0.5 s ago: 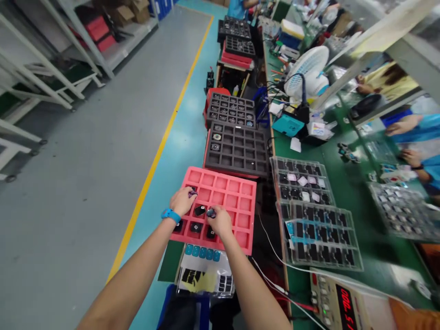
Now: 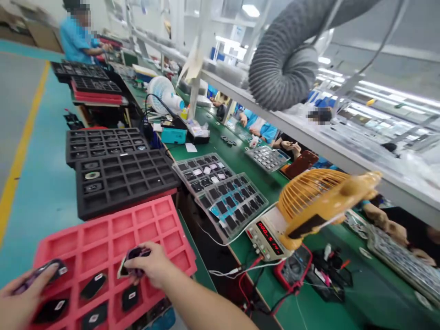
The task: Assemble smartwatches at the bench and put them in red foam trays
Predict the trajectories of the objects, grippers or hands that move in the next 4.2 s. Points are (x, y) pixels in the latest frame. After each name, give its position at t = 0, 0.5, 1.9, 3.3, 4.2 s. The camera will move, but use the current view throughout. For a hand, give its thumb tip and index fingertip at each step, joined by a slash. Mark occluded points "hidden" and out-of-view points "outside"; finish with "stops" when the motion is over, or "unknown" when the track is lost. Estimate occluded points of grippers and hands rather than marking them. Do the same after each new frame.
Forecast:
bunch of dark smartwatch bodies: (132, 298) (225, 316) (313, 321) hidden hidden
bunch of dark smartwatch bodies: (134, 260) outside (336, 310) hidden hidden
right hand: (106, 269)/(126, 261) outside (340, 306)/(339, 301) outside/(336, 324) outside

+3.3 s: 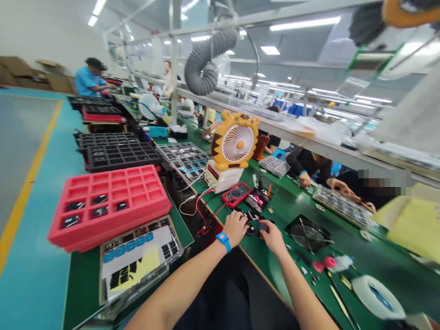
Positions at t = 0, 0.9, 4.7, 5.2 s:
black smartwatch body: (122, 205) (122, 205) (178, 213) (282, 240)
left hand: (246, 227)/(246, 221) (79, 208)/(83, 206) unknown
right hand: (261, 230)/(257, 223) (231, 227)/(232, 225) (168, 212)/(173, 206) (273, 238)/(274, 231)

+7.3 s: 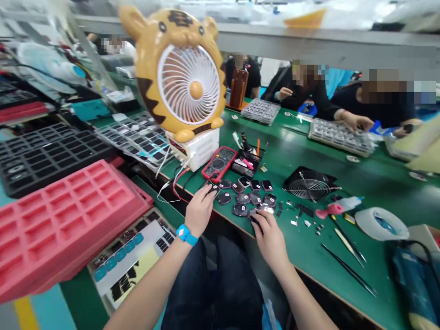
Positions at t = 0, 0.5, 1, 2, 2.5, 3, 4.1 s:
red foam tray: (58, 215) outside (3, 240) hidden hidden hidden hidden
left hand: (209, 197)/(214, 193) (81, 228)/(75, 220) outside unknown
right hand: (254, 222)/(249, 217) (191, 146)/(196, 152) (167, 237)/(184, 218) unknown

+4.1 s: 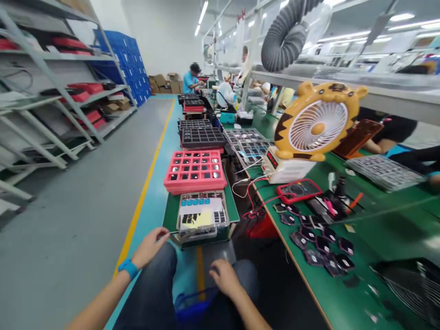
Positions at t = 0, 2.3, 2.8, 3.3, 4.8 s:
stack of red foam trays with smartwatches: (195, 170) (190, 159) (147, 172) (191, 157) (149, 174)
left hand: (171, 232)/(168, 234) (175, 154)/(174, 164) unknown
right hand: (213, 269)/(209, 266) (215, 158)/(216, 162) (161, 178)/(168, 177) (216, 155)/(217, 159) (173, 177)/(181, 181)

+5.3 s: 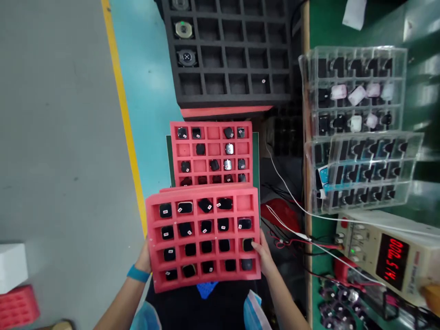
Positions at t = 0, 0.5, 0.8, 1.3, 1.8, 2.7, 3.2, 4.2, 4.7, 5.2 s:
black smartwatch body: (165, 210) (165, 210) (169, 207) hidden hidden (185, 151) (181, 148) stops
black smartwatch body: (184, 207) (184, 207) (190, 206) (180, 208) (171, 211) (191, 179) (200, 166) stops
black smartwatch body: (225, 204) (225, 204) (224, 204) (207, 212) (208, 185) hidden hidden hidden hidden hidden
black smartwatch body: (223, 224) (223, 224) (223, 224) (223, 224) (223, 224) (223, 224) (223, 224) (223, 224) (223, 225) (215, 132)
black smartwatch body: (206, 226) (206, 226) (206, 226) (206, 226) (206, 226) (206, 226) (206, 226) (206, 226) (208, 224) (179, 157)
left hand: (161, 226)/(168, 227) (148, 219)/(156, 220) (186, 212)/(189, 205) (179, 210)/(181, 208) (172, 212)/(174, 210) (181, 153)/(183, 152) (197, 171)/(201, 172) (211, 193)/(208, 197) (203, 225)/(211, 219) (177, 159)/(179, 157)
right hand: (253, 240)/(249, 229) (245, 221)/(245, 210) (226, 207)/(221, 200) (209, 213)/(203, 211) (204, 188)/(203, 189) (200, 211)/(199, 201) (205, 209)/(201, 210) (231, 217)/(227, 218) (223, 220)/(220, 220) (214, 130)/(211, 126)

